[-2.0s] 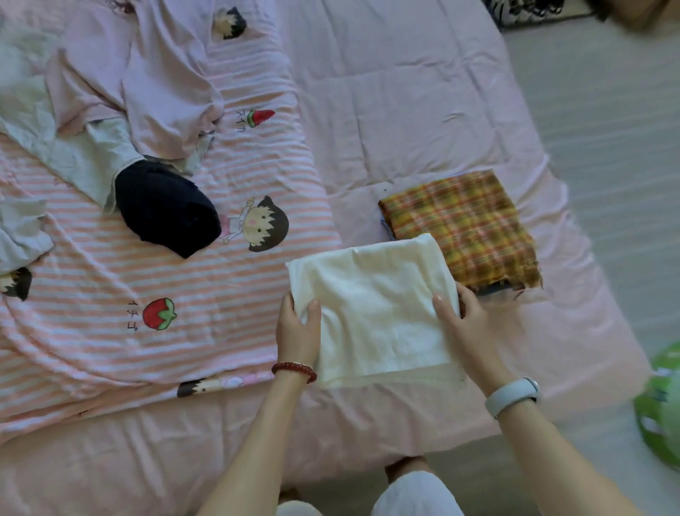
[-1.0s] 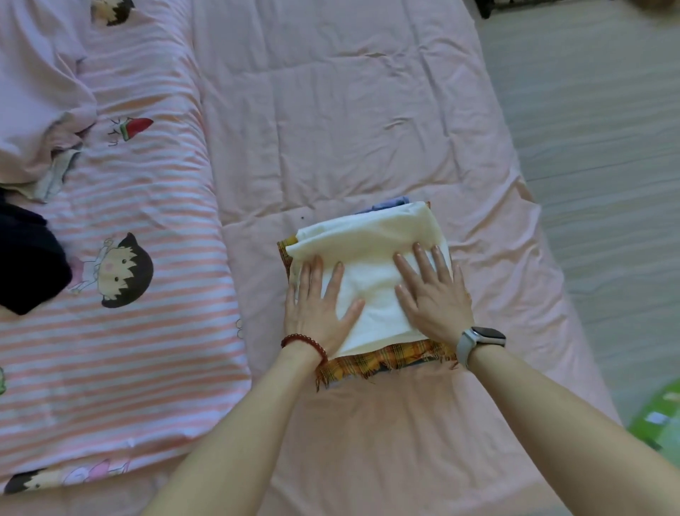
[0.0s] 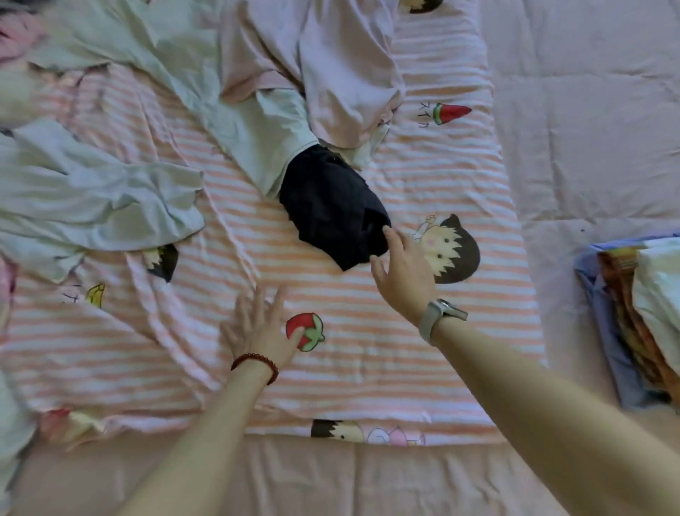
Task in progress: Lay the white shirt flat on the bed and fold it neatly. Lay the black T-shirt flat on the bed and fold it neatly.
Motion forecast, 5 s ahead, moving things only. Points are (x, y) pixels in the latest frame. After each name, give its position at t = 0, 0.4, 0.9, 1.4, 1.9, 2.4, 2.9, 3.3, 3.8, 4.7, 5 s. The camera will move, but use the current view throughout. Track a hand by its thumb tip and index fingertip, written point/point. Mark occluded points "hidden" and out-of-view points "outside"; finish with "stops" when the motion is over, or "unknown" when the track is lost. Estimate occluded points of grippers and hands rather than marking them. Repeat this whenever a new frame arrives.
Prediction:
black collared T-shirt: (334, 207) (319, 216) (379, 333) (380, 352) (412, 427) (411, 358) (414, 351) (412, 384) (589, 454) outside outside
left hand: (302, 321)/(280, 283) (291, 322)/(280, 290) (358, 346)/(321, 322) (356, 395)/(355, 383) (344, 326)/(348, 345) (363, 392)/(338, 356) (338, 388)/(337, 374) (375, 395)/(361, 332) outside unknown
right hand: (374, 252)/(388, 222) (346, 247)/(338, 243) (456, 462)/(442, 458) (399, 452)/(402, 388) (485, 342)/(473, 343) (444, 384)/(436, 358) (380, 380)/(395, 349) (435, 370)/(414, 351) outside (265, 424)/(259, 431) outside

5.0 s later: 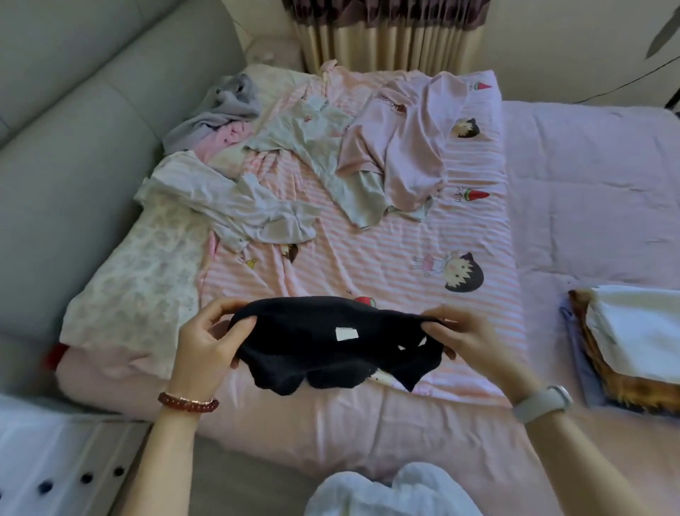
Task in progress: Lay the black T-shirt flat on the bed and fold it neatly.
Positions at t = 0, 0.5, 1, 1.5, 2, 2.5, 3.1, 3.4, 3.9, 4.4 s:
black collared T-shirt: (335, 343) (393, 317) (389, 302) (388, 304) (391, 305) (389, 313) (391, 315) (388, 315) (378, 307) (383, 309)
left hand: (251, 316)/(256, 312) (338, 252)/(339, 250) (356, 270)/(346, 264) (353, 342)/(351, 342) (332, 327)/(327, 325) (330, 346)/(325, 346) (332, 305)/(327, 301) (347, 285)/(346, 287) (318, 276)/(319, 273) (329, 268)/(321, 274)
right hand: (424, 327)/(419, 326) (471, 260)/(466, 261) (453, 282)/(451, 276) (415, 341)/(413, 336) (439, 336)/(438, 337) (446, 371)/(447, 368) (448, 343)/(451, 331) (407, 288)/(405, 275) (358, 242)/(360, 238) (379, 245)/(381, 242)

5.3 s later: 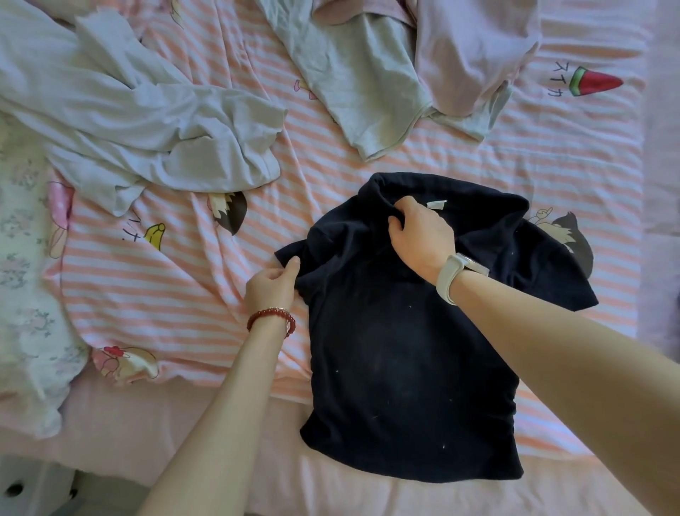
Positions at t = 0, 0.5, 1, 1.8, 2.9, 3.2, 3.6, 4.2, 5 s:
black collared T-shirt: (412, 325) (410, 327) (407, 328) (407, 327) (438, 330) (427, 334) (419, 331) (425, 325) (434, 287)
left hand: (293, 257)/(295, 285) (236, 204)/(238, 210) (279, 253)/(258, 242) (467, 229)/(462, 210) (495, 195)/(479, 177) (495, 278)/(497, 239) (490, 273)/(493, 235) (386, 202)/(384, 154) (397, 121)/(378, 108)
right hand: (396, 210)/(396, 204) (381, 196)/(380, 185) (349, 250)/(332, 227) (557, 257)/(564, 237) (577, 286)/(569, 284) (587, 295)/(591, 302) (547, 318)/(553, 302) (519, 228)/(527, 190) (535, 138)/(545, 133)

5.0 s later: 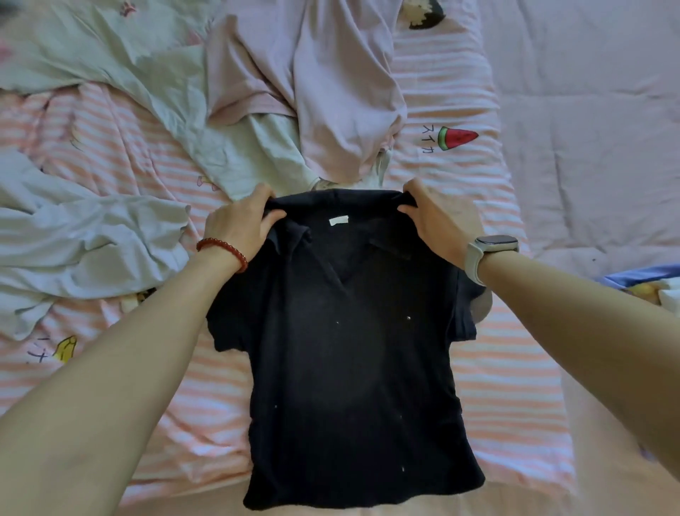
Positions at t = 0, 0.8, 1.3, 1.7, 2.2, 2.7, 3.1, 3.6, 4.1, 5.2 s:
black collared T-shirt: (348, 346) (355, 404) (358, 422) (348, 410) (355, 404) (352, 398) (353, 406) (353, 404) (359, 404) (354, 428)
left hand: (281, 202)/(263, 193) (293, 463)/(293, 450) (257, 404)/(252, 382) (244, 352)/(249, 349) (233, 348)/(231, 329) (265, 324)/(264, 334) (311, 359)/(304, 329) (382, 400)/(378, 359) (408, 345)/(412, 309) (389, 340)/(402, 331)
right hand: (402, 197)/(412, 190) (441, 453)/(449, 440) (453, 419)/(448, 411) (441, 328)/(440, 314) (462, 321)/(462, 311) (464, 311)/(467, 310) (486, 340)/(490, 326) (527, 360)/(529, 351) (486, 386)/(488, 366) (436, 418)/(448, 430)

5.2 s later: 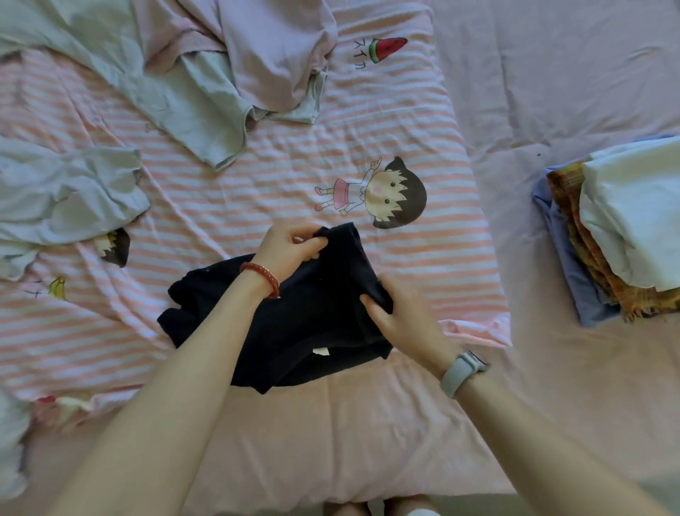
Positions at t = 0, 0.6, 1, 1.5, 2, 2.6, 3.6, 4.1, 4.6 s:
black collared T-shirt: (292, 311) (253, 324) (226, 323) (230, 326) (223, 331) (228, 331) (233, 330) (259, 310) (256, 308)
left hand: (322, 239)/(331, 228) (277, 269)/(274, 278) (186, 281)/(194, 269) (196, 301)/(177, 292) (161, 327)/(162, 320) (185, 347)/(176, 344) (217, 320)/(194, 296) (222, 309)/(203, 271) (224, 341)/(202, 324)
right hand: (364, 296)/(372, 303) (327, 336)/(323, 316) (231, 365)/(226, 329) (253, 364)/(243, 337) (269, 360)/(262, 331) (264, 347)/(262, 319) (244, 348)/(268, 322) (295, 305)/(313, 264) (287, 292)/(307, 273)

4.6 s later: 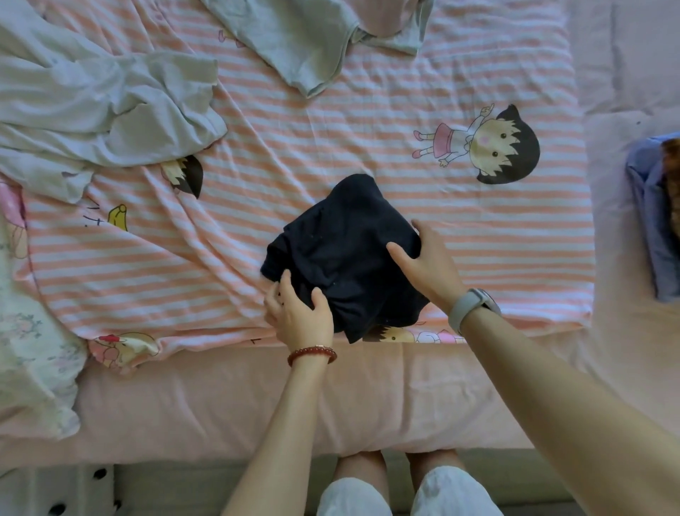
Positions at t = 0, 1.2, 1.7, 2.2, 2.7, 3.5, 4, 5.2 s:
black collared T-shirt: (348, 257) (341, 289) (382, 265) (368, 258) (479, 289) outside outside outside
left hand: (313, 289)/(286, 269) (270, 247)/(334, 235) (324, 228)/(330, 223) (345, 252)/(303, 230) (413, 259)/(393, 229) outside outside outside
right hand: (388, 243)/(402, 225) (344, 252)/(325, 233) (425, 222)/(426, 221) (406, 262)/(408, 260) (547, 288)/(561, 270) outside outside outside

